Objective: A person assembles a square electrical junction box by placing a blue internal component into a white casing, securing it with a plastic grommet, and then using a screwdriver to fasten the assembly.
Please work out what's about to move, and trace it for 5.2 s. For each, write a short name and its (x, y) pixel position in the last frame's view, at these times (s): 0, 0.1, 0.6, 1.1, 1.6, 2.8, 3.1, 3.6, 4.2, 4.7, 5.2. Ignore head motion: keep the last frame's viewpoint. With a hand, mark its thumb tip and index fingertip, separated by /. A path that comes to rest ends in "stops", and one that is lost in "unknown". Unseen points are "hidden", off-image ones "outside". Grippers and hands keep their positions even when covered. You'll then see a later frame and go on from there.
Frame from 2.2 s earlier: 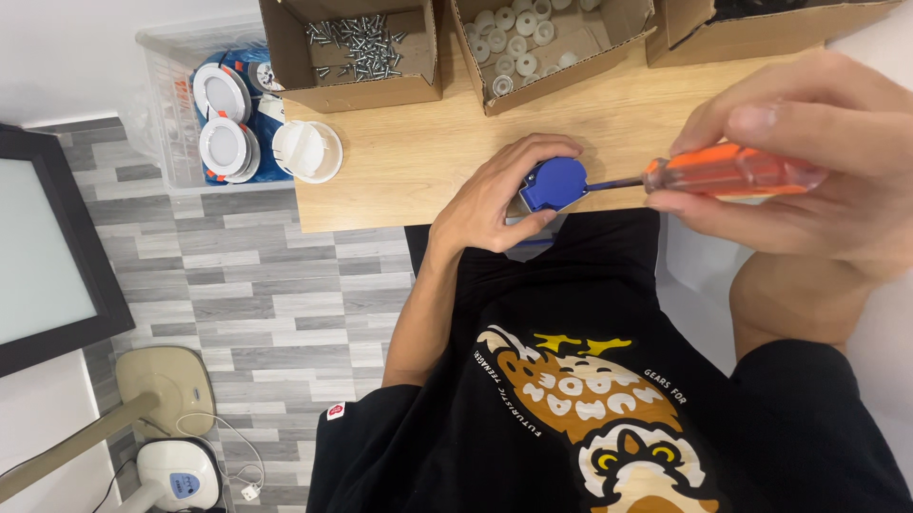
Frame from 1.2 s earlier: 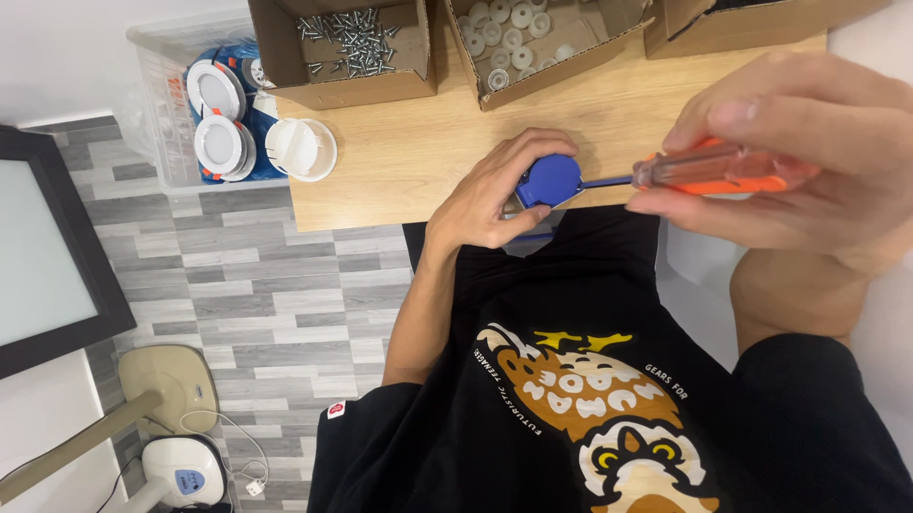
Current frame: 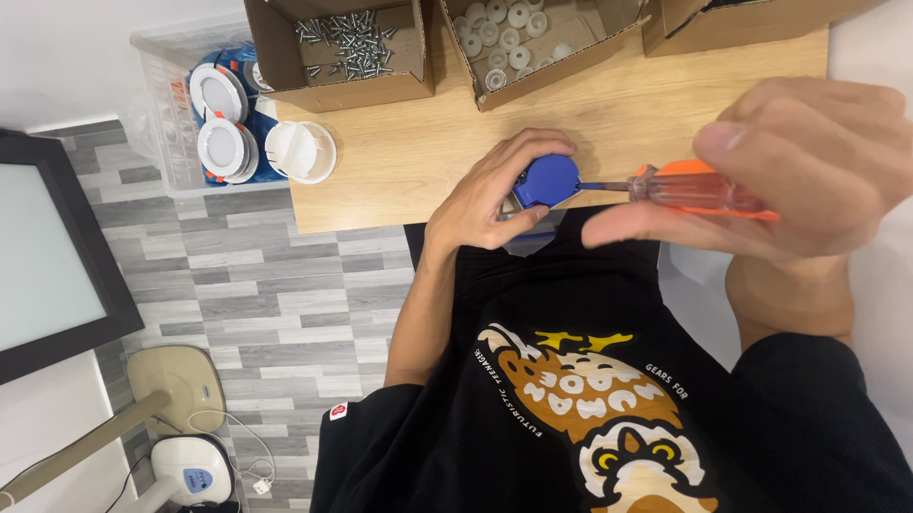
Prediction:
orange-handled screwdriver: (679, 190) (678, 186) (681, 182) (683, 194) (666, 173) (684, 170) (684, 170) (719, 166) (466, 24) (405, 10) (430, 17)
left hand: (544, 215)/(573, 150) (548, 208)/(571, 153) (547, 209)/(572, 154) (547, 208)/(572, 152) (549, 208)/(571, 153) (553, 216)/(573, 151) (558, 217)/(571, 151) (548, 220)/(564, 149) (558, 207)/(553, 132) (556, 206)/(550, 134) (563, 219)/(549, 128)
right hand: (596, 223)/(712, 127) (626, 233)/(695, 136) (622, 214)/(691, 134) (692, 204)/(675, 160) (611, 208)/(682, 134) (675, 196)/(706, 107) (630, 212)/(697, 117) (625, 156)/(698, 62) (503, 43)/outside (429, 25)/outside (469, 34)/outside

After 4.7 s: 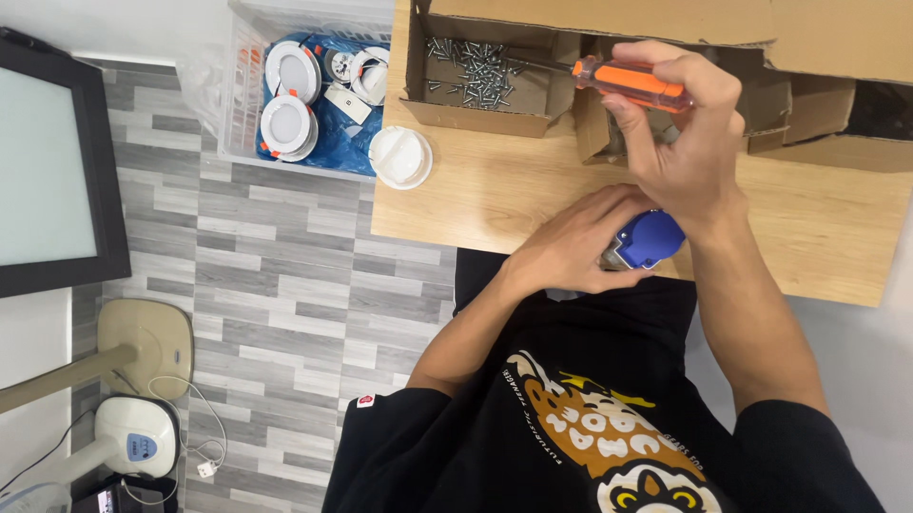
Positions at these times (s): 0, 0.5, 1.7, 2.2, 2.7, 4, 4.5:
orange-handled screwdriver: (602, 77) (640, 95) (786, 313) (753, 315) (737, 332) (890, 320) (873, 312)
small silver screw: hidden (506, 54) (598, 244) (581, 280) (574, 299) (686, 284) (691, 291)
left hand: (647, 273)/(661, 207) (658, 288)/(667, 203) (595, 243)/(599, 227) (585, 274)/(589, 270) (580, 309)/(577, 310) (632, 281)/(685, 242) (635, 284)/(681, 240)
right hand: (614, 94)/(665, 73) (666, 117)/(740, 102) (850, 350)/outside (833, 348)/(882, 340) (813, 366)/(858, 361) outside outside

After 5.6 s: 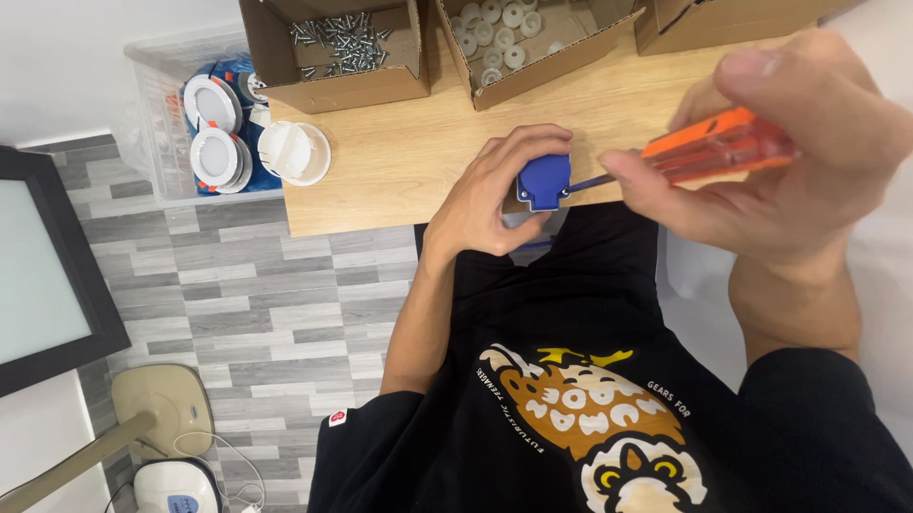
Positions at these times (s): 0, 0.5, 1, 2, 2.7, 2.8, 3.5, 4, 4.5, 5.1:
orange-handled screwdriver: (682, 157) (683, 157) (678, 185) (681, 184) (669, 176) (676, 190) (657, 164) (673, 173) (678, 201) (660, 213)
right hand: (603, 149)/(725, 70) (647, 195)/(743, 76) (627, 236)/(715, 129) (688, 204)/(711, 129) (638, 200)/(651, 121) (682, 215)/(632, 121) (598, 196)/(695, 112) (601, 202)/(682, 113) (695, 210)/(702, 146) (595, 250)/(674, 172)

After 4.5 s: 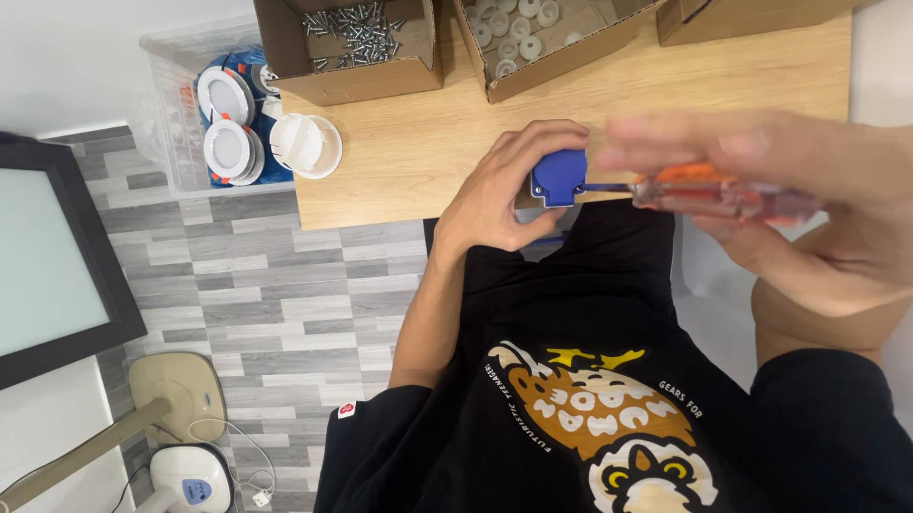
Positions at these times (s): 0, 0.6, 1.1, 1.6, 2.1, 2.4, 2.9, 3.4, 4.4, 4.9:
white junction box with blue cover: (556, 180) (556, 179) (555, 178) (557, 179) (558, 179) (553, 180) (571, 214) (584, 236) (576, 271) (585, 280)
orange-handled screwdriver: (699, 195) (679, 208) (685, 194) (688, 192) (676, 168) (797, 173) (640, 242) (648, 252) (648, 282) (657, 283)
left hand: (557, 212)/(585, 145) (555, 214)/(584, 146) (557, 211)/(584, 143) (560, 209)/(584, 145) (563, 207)/(583, 142) (564, 209)/(577, 145) (577, 263)/(558, 187) (558, 276)/(556, 188) (570, 295)/(563, 232) (583, 331)/(567, 244)
right hand: (716, 205)/(728, 137) (609, 246)/(696, 165) (646, 222)/(695, 150) (682, 186)/(654, 169) (609, 203)/(703, 109) (719, 176)/(759, 141) (660, 202)/(599, 203) (599, 270)/(613, 195) (596, 306)/(600, 232) (604, 298)/(603, 241)

